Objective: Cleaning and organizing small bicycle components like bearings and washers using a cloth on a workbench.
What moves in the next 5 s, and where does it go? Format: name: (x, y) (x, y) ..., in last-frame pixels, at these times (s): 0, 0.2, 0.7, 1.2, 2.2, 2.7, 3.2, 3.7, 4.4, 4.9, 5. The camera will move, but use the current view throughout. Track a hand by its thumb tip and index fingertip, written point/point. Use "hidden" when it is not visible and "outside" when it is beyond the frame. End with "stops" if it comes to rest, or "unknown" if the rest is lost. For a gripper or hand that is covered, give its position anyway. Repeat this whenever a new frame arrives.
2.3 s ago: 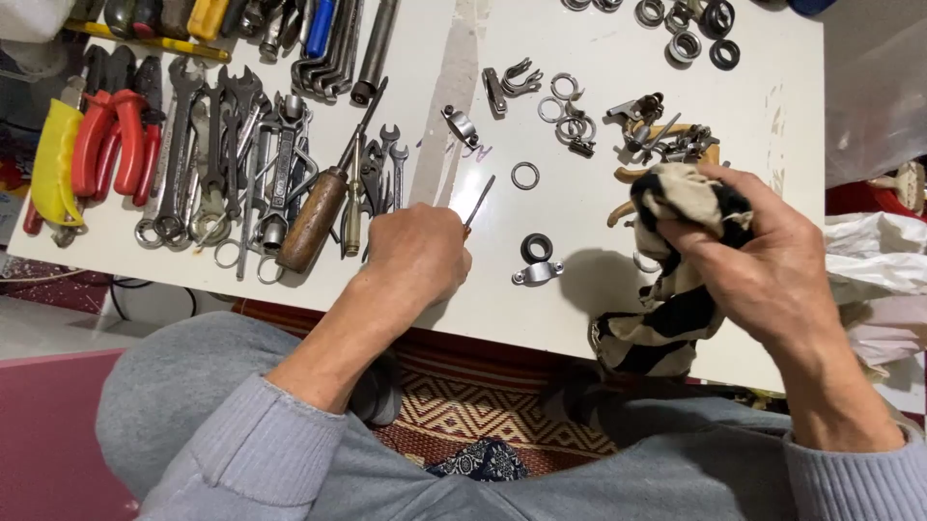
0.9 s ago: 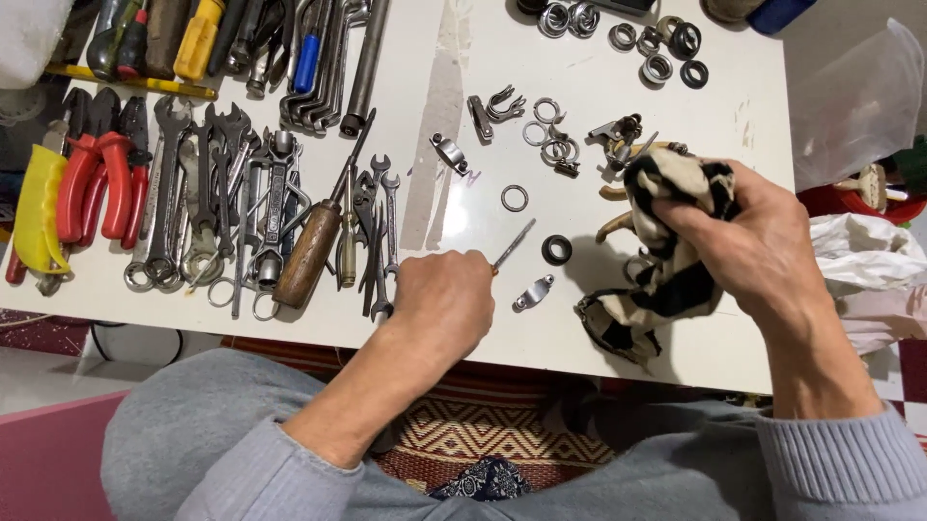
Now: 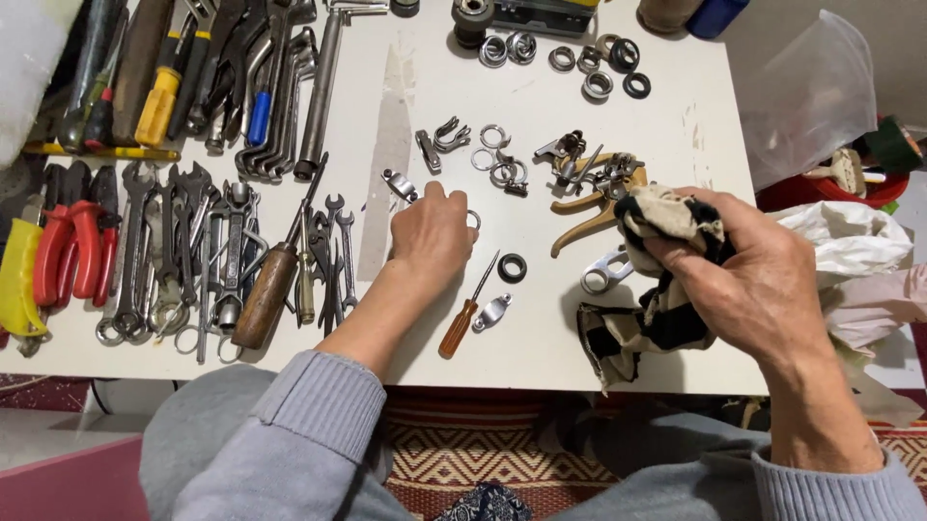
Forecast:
thin dark metal ring: (471, 220) (467, 220) (479, 217) (500, 228) (558, 258) (560, 259) hidden hidden (576, 263) (568, 264) (564, 262)
left hand: (468, 231)/(452, 219) (465, 227)/(452, 218) (479, 235)/(481, 218) (540, 250)/(555, 245) (547, 252)/(555, 249) (554, 246)/(566, 243) (564, 272)/(578, 233) (565, 265)/(588, 246) (560, 264)/(585, 249) (556, 265)/(581, 251) (550, 260)/(570, 247)
right hand: (660, 246)/(663, 194) (661, 253)/(667, 198) (664, 245)/(668, 193) (576, 253)/(573, 230) (606, 253)/(608, 208) (588, 283)/(586, 222) (589, 288)/(583, 240) (585, 285)/(594, 234) (614, 276)/(626, 215) (602, 271)/(619, 220) (628, 273)/(636, 212)

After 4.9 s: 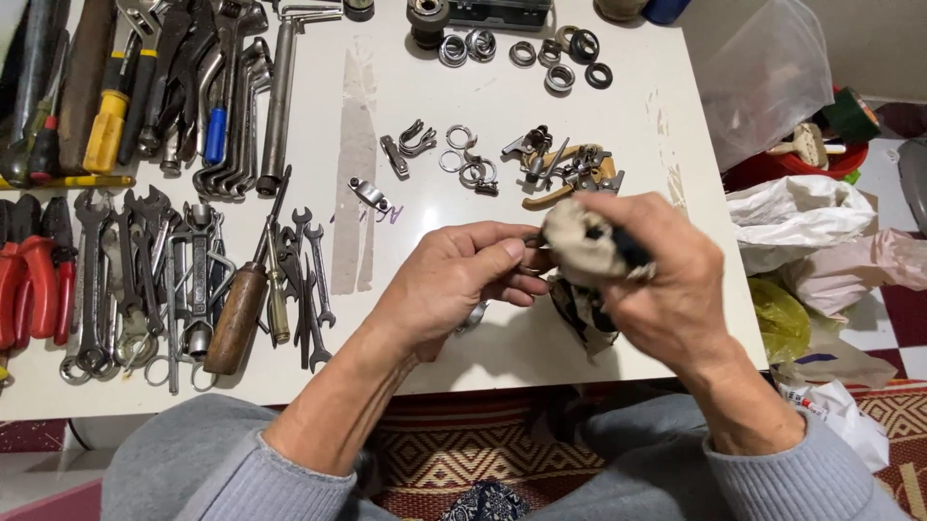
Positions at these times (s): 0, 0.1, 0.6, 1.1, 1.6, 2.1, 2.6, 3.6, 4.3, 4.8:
thin dark metal ring: (535, 250) (531, 249) (528, 250) (527, 252) (534, 264) (520, 257) (506, 249) hidden hidden (522, 255)
left hand: (520, 252)/(545, 237) (514, 248)/(534, 233) (512, 250)/(530, 236) (511, 253)/(533, 239) (511, 258)/(541, 248) (517, 280)/(524, 249) (529, 281)/(525, 250) (533, 278)/(540, 266) (535, 279)/(539, 260) (525, 270)/(537, 250)
right hand: (566, 254)/(576, 202) (592, 254)/(593, 193) (576, 244)/(587, 195) (590, 237)/(599, 178) (595, 240)/(594, 178) (541, 275)/(543, 221) (552, 280)/(539, 216) (573, 260)/(577, 199) (576, 256)/(586, 193) (578, 270)/(577, 198)

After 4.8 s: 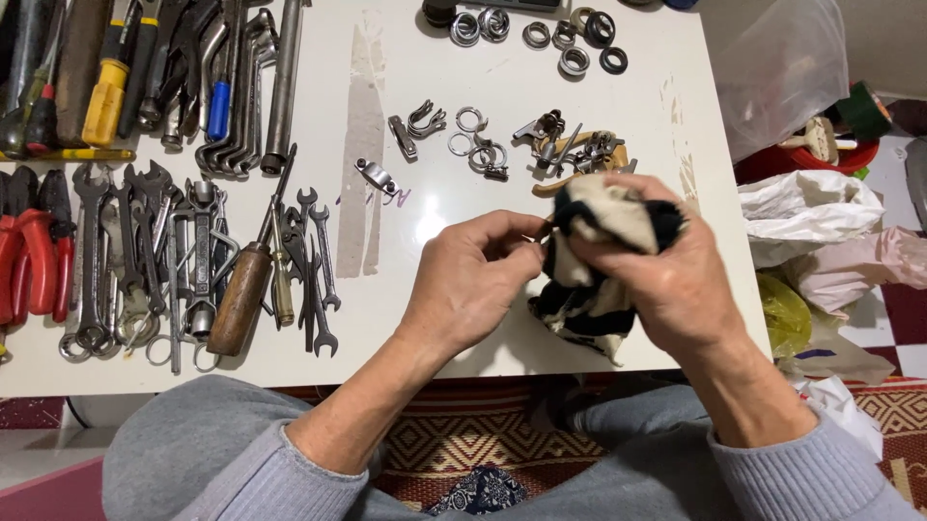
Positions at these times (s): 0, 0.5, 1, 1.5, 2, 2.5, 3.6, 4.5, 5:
thin dark metal ring: (533, 242) (540, 240) (548, 237) (511, 132) (513, 49) (548, 8) (540, 49) stops
left hand: (537, 257)/(549, 237) (538, 249)/(547, 233) (531, 244)/(541, 229) (506, 132)/(509, 128) (511, 46)/(514, 45) outside (537, 18)/(536, 17) (450, 283)/(439, 257) (388, 290)/(385, 262)
right hand: (592, 258)/(593, 184) (599, 236)/(607, 177) (621, 237)/(630, 174) (711, 217)/(744, 135) (754, 260)/(756, 155) (701, 274)/(686, 223) (686, 290)/(665, 246) (662, 262)/(624, 201) (621, 254)/(595, 196)

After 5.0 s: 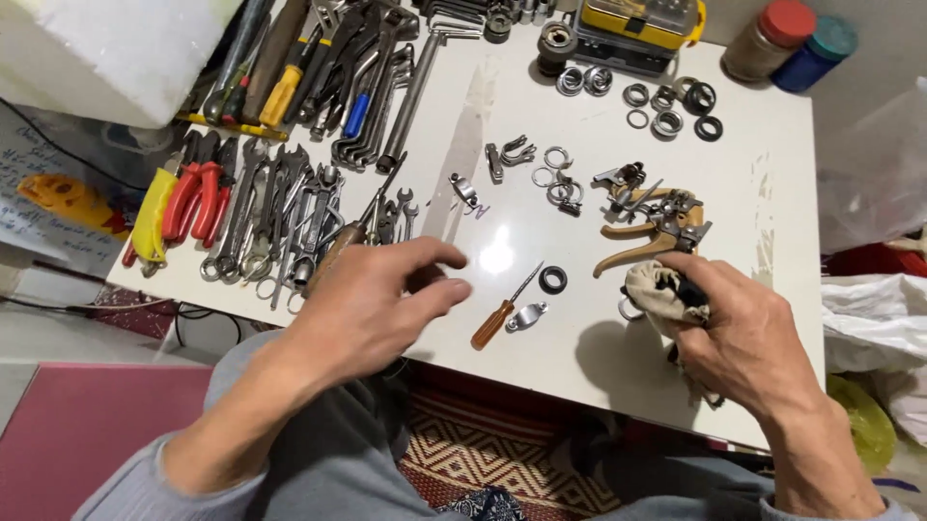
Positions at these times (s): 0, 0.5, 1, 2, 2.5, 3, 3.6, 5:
thin dark metal ring: (566, 192) (566, 192) (566, 192) (579, 194) (575, 197) (583, 188) (638, 237) (615, 262)
flat silver washer: (559, 194) (559, 194) hidden hidden hidden (579, 209) hidden (560, 211)
left hand: (458, 286)/(461, 266) (521, 223)/(521, 207) (553, 203)/(559, 191) (566, 199)/(574, 188) (567, 205)/(567, 203) (587, 191)/(579, 196) (636, 228)/(662, 218) (606, 255)/(628, 242)
right hand: (676, 319)/(662, 259) (696, 314)/(678, 247) (692, 307)/(690, 247) (703, 322)/(684, 252) (704, 325)/(683, 255) (712, 331)/(684, 255) (697, 280)/(723, 230) (649, 328)/(639, 285)

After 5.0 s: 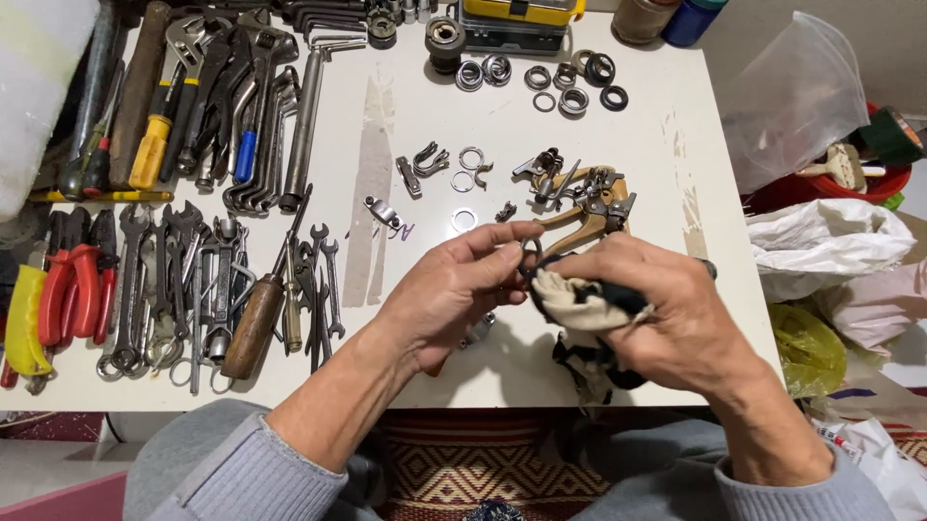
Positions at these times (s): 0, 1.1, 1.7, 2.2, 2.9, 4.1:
thin dark metal ring: (530, 255) (543, 254) (548, 253) (540, 246) (549, 252) (550, 256)
left hand: (515, 254)/(536, 233) (527, 260)/(539, 257) (540, 272)/(561, 237) (525, 257)/(546, 232) (546, 277)/(547, 261) (545, 283)/(549, 286)
right hand: (572, 318)/(552, 279) (576, 285)/(571, 228) (576, 297)/(568, 245) (576, 307)/(551, 261) (583, 267)/(571, 216) (589, 265)/(576, 238)

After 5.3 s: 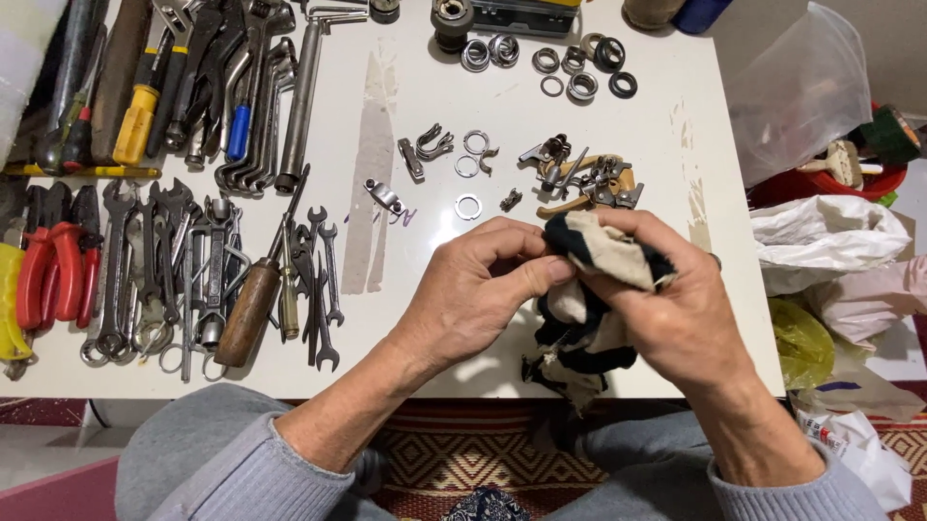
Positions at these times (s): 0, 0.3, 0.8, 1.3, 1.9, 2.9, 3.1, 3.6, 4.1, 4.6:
thin dark metal ring: (559, 252) (559, 253) hidden hidden hidden (552, 247) (542, 232) (543, 222) (536, 112) (547, 61)
left hand: (561, 273)/(561, 278) (553, 268)/(554, 272) (550, 272)/(560, 264) (556, 278)/(561, 273) (552, 277)/(565, 268) (542, 250)/(554, 248) (535, 242)/(549, 238) (533, 229)/(547, 226) (527, 111)/(526, 115) (541, 58)/(541, 63)
right hand: (587, 281)/(580, 219) (604, 270)/(583, 216) (599, 278)/(572, 225) (593, 272)/(580, 229) (588, 276)/(571, 236) (590, 272)/(594, 214) (584, 267)/(579, 223) (589, 312)/(572, 242) (619, 303)/(595, 249) (657, 315)/(619, 252)

